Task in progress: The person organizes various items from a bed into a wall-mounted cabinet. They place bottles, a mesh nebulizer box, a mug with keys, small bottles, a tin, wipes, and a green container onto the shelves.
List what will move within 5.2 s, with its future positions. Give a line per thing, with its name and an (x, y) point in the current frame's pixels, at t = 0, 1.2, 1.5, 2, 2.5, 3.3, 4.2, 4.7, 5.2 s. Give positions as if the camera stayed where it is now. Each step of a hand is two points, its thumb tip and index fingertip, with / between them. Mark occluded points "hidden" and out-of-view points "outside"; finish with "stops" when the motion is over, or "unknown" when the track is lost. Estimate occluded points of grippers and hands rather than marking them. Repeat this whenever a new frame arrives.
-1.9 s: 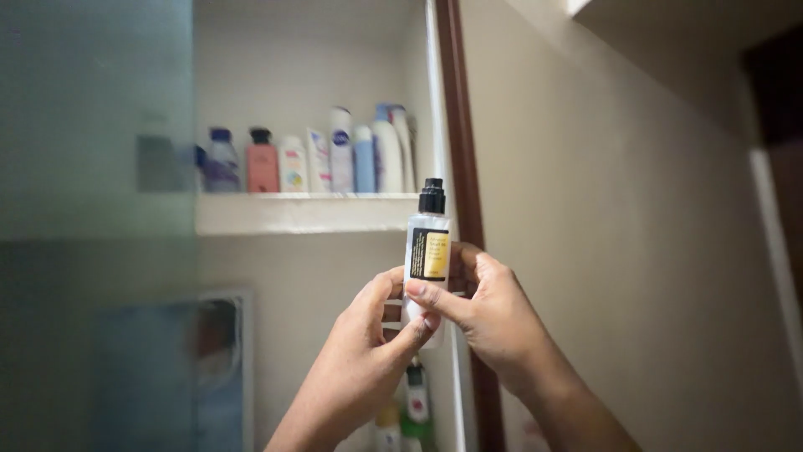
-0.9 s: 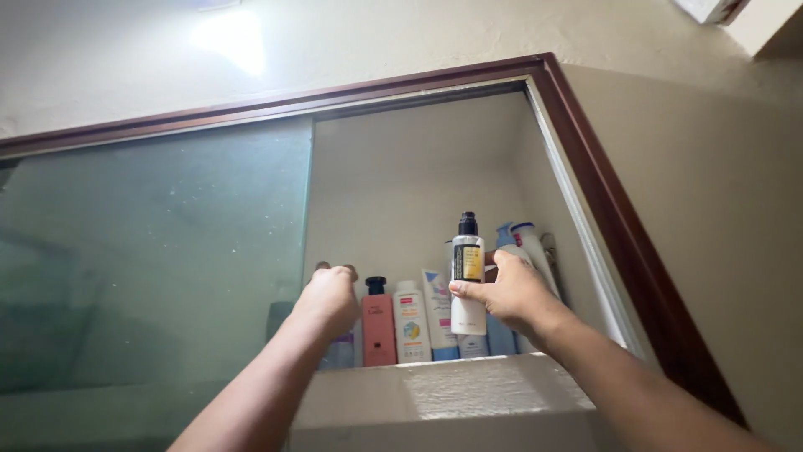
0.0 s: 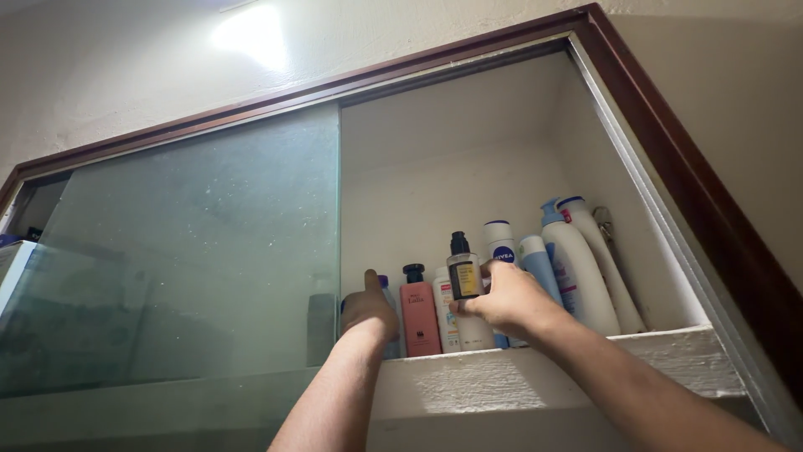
clear pump bottle with yellow and black label: (467, 289) (471, 285) (474, 284) (476, 290) (464, 290) (420, 284) (429, 299) hidden hidden
pink bottle with black cap: (419, 313) (419, 313) (419, 313) (421, 314) (386, 307) (391, 288) (397, 291) hidden hidden
clear bottle with purple cap: (385, 314) (369, 306) (367, 305) (360, 303) (360, 303) (360, 303) (360, 303) hidden hidden
left hand: (388, 325)/(369, 274) (387, 314)/(352, 290) (395, 301)/(388, 271) (422, 318)/(437, 306) (399, 309)/(382, 299) (404, 315)/(399, 309) (410, 319)/(419, 312) outside/(606, 450) unknown
right hand: (453, 311)/(478, 279) (457, 309)/(484, 278) (458, 305)/(482, 284) (463, 312)/(495, 276) (453, 322)/(481, 281) (427, 287)/(438, 285) (470, 314)/(473, 306) outside/(766, 405) unknown

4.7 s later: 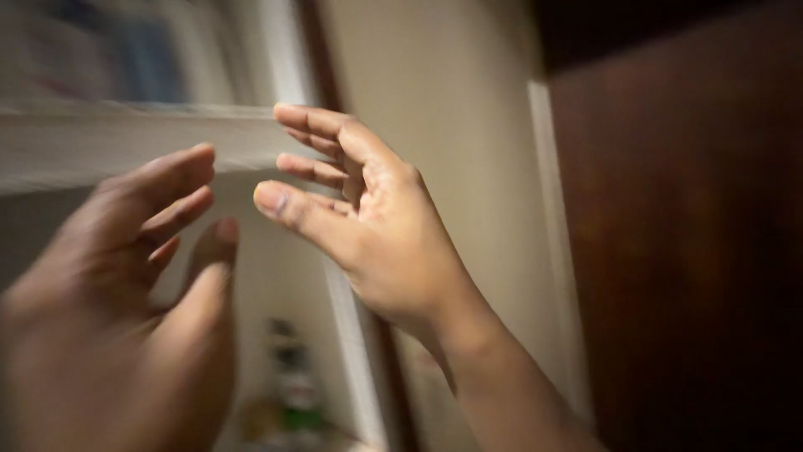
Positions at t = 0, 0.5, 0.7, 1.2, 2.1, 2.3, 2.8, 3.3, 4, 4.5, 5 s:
left hand: (230, 232)/(201, 163) outside unknown

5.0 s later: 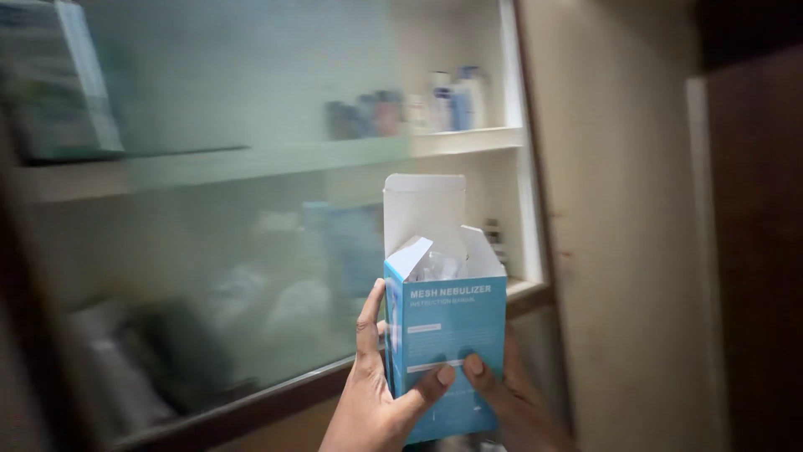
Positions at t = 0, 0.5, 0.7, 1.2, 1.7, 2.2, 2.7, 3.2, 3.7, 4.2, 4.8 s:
blue mesh nebulizer box: (449, 345) (142, 262) (91, 242) (87, 230) (122, 202) (143, 77) (153, 94) (164, 100) (167, 105) (169, 123) (169, 123)
frosted glass sliding door: (263, 188) (263, 188) (270, 159) (288, 163) (321, 155) (327, 147) stops
left hand: (449, 367)/(377, 276) (108, 267)/(30, 228) (73, 246)/outside (92, 234)/(33, 207) (120, 202)/(82, 193) (165, 99)/(95, 60) (179, 117)/(135, 69) (197, 130)/(184, 98) (194, 136)/(178, 102) (178, 159)/(158, 127) (243, 229)/(212, 195)
right hand: (472, 351)/(472, 302) (208, 228)/(204, 212) (144, 238)/(129, 216) (156, 227)/(176, 228) (208, 219)/(225, 219) (218, 226)/(227, 229) (223, 234)/(228, 233) (219, 236)/(228, 234) (221, 239)/(228, 236) (203, 208)/(192, 183) (289, 229)/(314, 182)

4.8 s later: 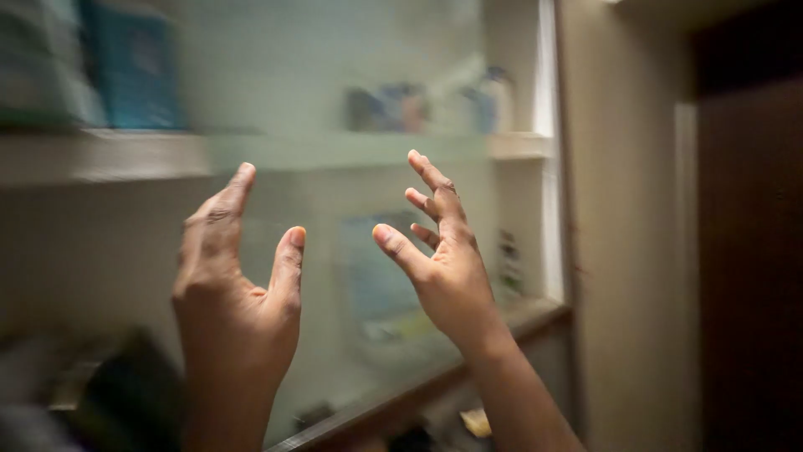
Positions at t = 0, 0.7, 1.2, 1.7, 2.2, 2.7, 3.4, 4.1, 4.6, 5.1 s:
frosted glass sliding door: (345, 188) (345, 188) (345, 188) (345, 188) (345, 188) (345, 188) (345, 188) (345, 188) (345, 188) (452, 91)
white tube with orange cap: hidden hidden hidden hidden hidden hidden outside (624, 135) (607, 79) (609, 88)
left hand: (297, 232)/(245, 164) outside unknown
right hand: (376, 232)/(411, 155) outside unknown

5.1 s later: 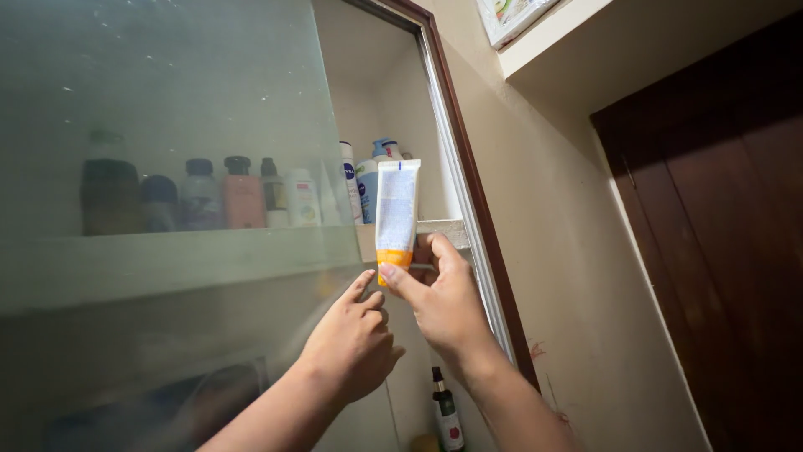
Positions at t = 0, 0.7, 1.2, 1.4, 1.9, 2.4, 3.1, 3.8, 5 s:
frosted glass sliding door: (176, 232) (230, 167) stops
white tube with orange cap: (397, 220) (373, 201) (376, 189) (382, 205) (405, 192) (406, 196) (408, 198) (371, 178) (371, 178)
left hand: (402, 359)/(370, 348) (338, 368)/(333, 375) (353, 356)/(343, 354) (404, 289)/(379, 302) (440, 226)/(423, 228) (419, 229)/(408, 242) (420, 230)/(409, 243) (553, 307)/(505, 268) unknown
right hand: (387, 268)/(398, 258) (425, 235)/(430, 223) (430, 222)/(440, 210) (434, 230)/(435, 220) (437, 223)/(442, 217) (439, 226)/(443, 221) (447, 215)/(457, 199) (582, 336)/(587, 292) unknown

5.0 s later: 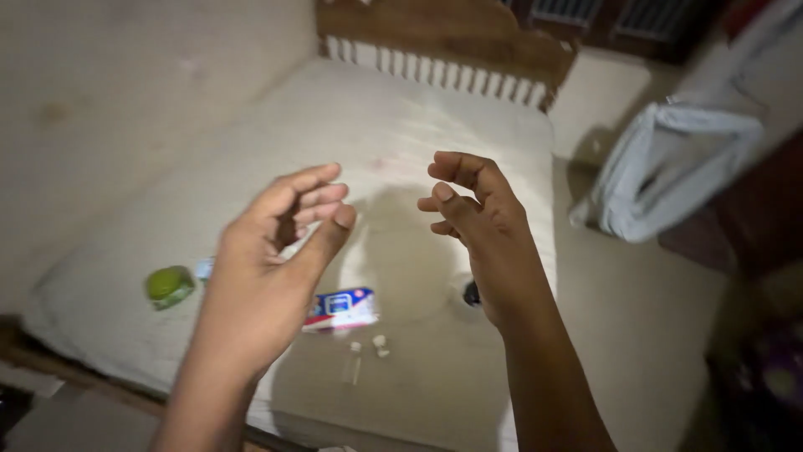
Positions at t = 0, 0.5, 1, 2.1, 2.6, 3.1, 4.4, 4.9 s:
translucent plastic mug with keys: (468, 295) (468, 295) (465, 272) (182, 268) hidden hidden hidden hidden
left hand: (343, 218)/(333, 180) (420, 250)/(417, 255) (447, 252)/(441, 258) (82, 264)/(67, 258) unknown
right hand: (444, 190)/(438, 164) (497, 250)/(503, 250) (494, 247)/(489, 263) (219, 221)/(206, 222) unknown

